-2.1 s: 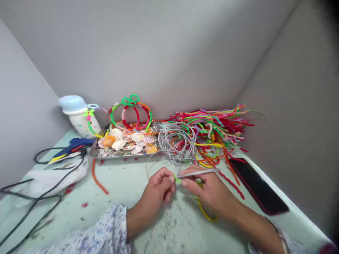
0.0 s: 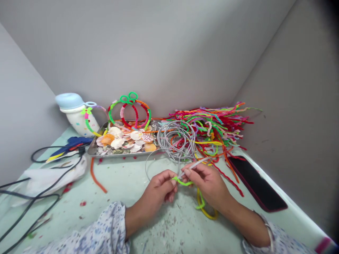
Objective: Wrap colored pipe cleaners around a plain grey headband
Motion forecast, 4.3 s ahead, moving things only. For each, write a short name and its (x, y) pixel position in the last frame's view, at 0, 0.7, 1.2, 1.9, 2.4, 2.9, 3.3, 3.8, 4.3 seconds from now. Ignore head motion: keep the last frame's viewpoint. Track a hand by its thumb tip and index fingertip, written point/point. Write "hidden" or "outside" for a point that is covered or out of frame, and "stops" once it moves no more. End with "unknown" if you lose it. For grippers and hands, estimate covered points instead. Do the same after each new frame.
lime green pipe cleaner: (188, 183) (193, 189) (183, 194) (168, 161) (173, 158) (177, 159) (180, 161) (181, 163) (180, 158)
left hand: (179, 181)/(179, 185) (179, 180)/(175, 181) (180, 180)/(175, 184) (179, 180)/(170, 183) (177, 178)/(174, 183) (175, 180)/(171, 184) (174, 181)/(171, 184) (175, 179)/(171, 185) (176, 173)/(174, 180)
right hand: (184, 169)/(182, 173) (183, 170)/(181, 172) (184, 172)/(181, 173) (183, 177)/(180, 182) (184, 172)/(181, 175) (184, 177)/(179, 182) (183, 179)/(178, 184) (183, 179)/(178, 182) (192, 167)/(188, 171)

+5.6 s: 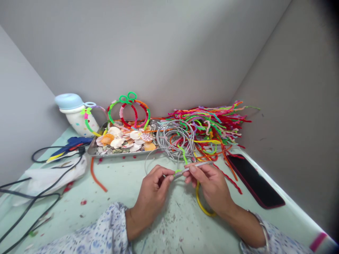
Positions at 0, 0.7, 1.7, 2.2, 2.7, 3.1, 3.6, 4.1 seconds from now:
lime green pipe cleaner: (185, 161) (184, 186) (187, 193) (188, 195) (187, 195) (186, 194) (186, 193) (185, 190)
left hand: (173, 175)/(175, 176) (171, 176)/(174, 181) (173, 177)/(175, 184) (174, 178)/(175, 184) (174, 178)/(176, 184) (174, 177)/(175, 185) (178, 182)/(175, 185) (175, 179)/(174, 182)

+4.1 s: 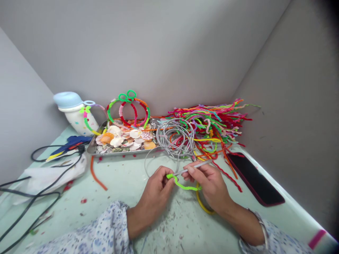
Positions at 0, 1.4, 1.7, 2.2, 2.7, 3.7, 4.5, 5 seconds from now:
lime green pipe cleaner: (185, 188) (173, 160) (172, 159) (174, 160) (179, 164) (181, 162) stops
left hand: (175, 178)/(174, 181) (176, 176)/(173, 181) (176, 174)/(175, 181) (174, 172)/(170, 182) (176, 175)/(170, 186) (175, 174)/(171, 184) (173, 173)/(170, 173) (173, 177)/(174, 175)

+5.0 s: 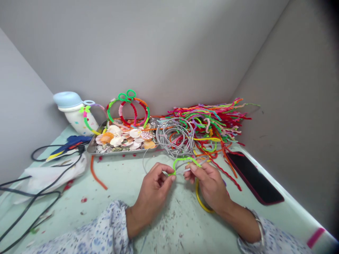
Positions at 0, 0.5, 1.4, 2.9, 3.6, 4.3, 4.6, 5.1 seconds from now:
lime green pipe cleaner: (182, 159) (183, 160) (186, 165) (181, 180) (181, 182) (184, 178) (184, 175) (185, 172)
left hand: (173, 176)/(173, 174) (173, 176)/(175, 175) (173, 177)/(176, 180) (173, 174)/(177, 181) (174, 174)/(174, 183) (173, 172)/(172, 182) (171, 171)/(171, 178) (171, 168)/(170, 177)
right hand: (190, 164)/(186, 170) (190, 165)/(185, 171) (188, 167)/(186, 173) (189, 165)/(186, 172) (188, 166)/(185, 171) (199, 157)/(199, 169) (198, 158)/(195, 161) (177, 177)/(177, 176)

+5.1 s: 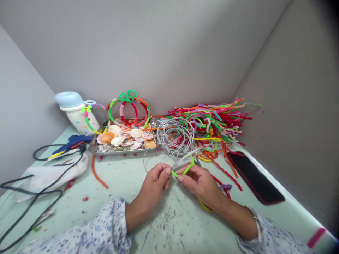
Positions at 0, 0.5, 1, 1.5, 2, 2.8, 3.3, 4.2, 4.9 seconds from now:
lime green pipe cleaner: (185, 171) (188, 179) (191, 189) (192, 188) (190, 188) (189, 178) (186, 169) (186, 165) (185, 164)
plain grey headband: (176, 166) (178, 168) (180, 174) (180, 174) (180, 174) (180, 173) (180, 174) (180, 175) (178, 177)
left hand: (172, 168)/(171, 176) (175, 170)/(174, 179) (179, 175)/(176, 186) (180, 175)/(178, 187) (181, 180)/(178, 181) (182, 179)/(175, 181) (180, 177)/(172, 179) (180, 177)/(173, 181) (179, 174)/(174, 183)
right hand: (178, 176)/(178, 175) (183, 173)/(180, 168) (185, 170)/(182, 171) (186, 170)/(182, 171) (185, 169)/(183, 170) (187, 171)/(183, 173) (185, 172)/(181, 175) stops

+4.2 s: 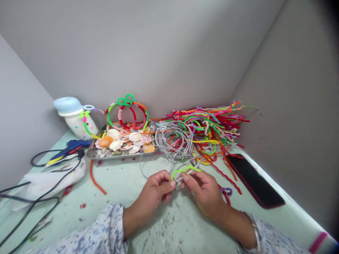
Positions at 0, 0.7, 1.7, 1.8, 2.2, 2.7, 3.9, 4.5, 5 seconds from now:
left hand: (178, 182)/(171, 187) (177, 179)/(172, 188) (178, 178)/(174, 188) (178, 178)/(174, 188) (177, 177)/(175, 188) (179, 183)/(177, 185) (179, 181)/(172, 178) stops
right hand: (183, 176)/(181, 182) (182, 177)/(179, 181) (183, 178)/(178, 179) (182, 179)/(178, 175) (181, 179)/(176, 169) (182, 177)/(178, 166) (185, 172)/(182, 174) (185, 173)/(182, 174) (189, 172)/(182, 175)

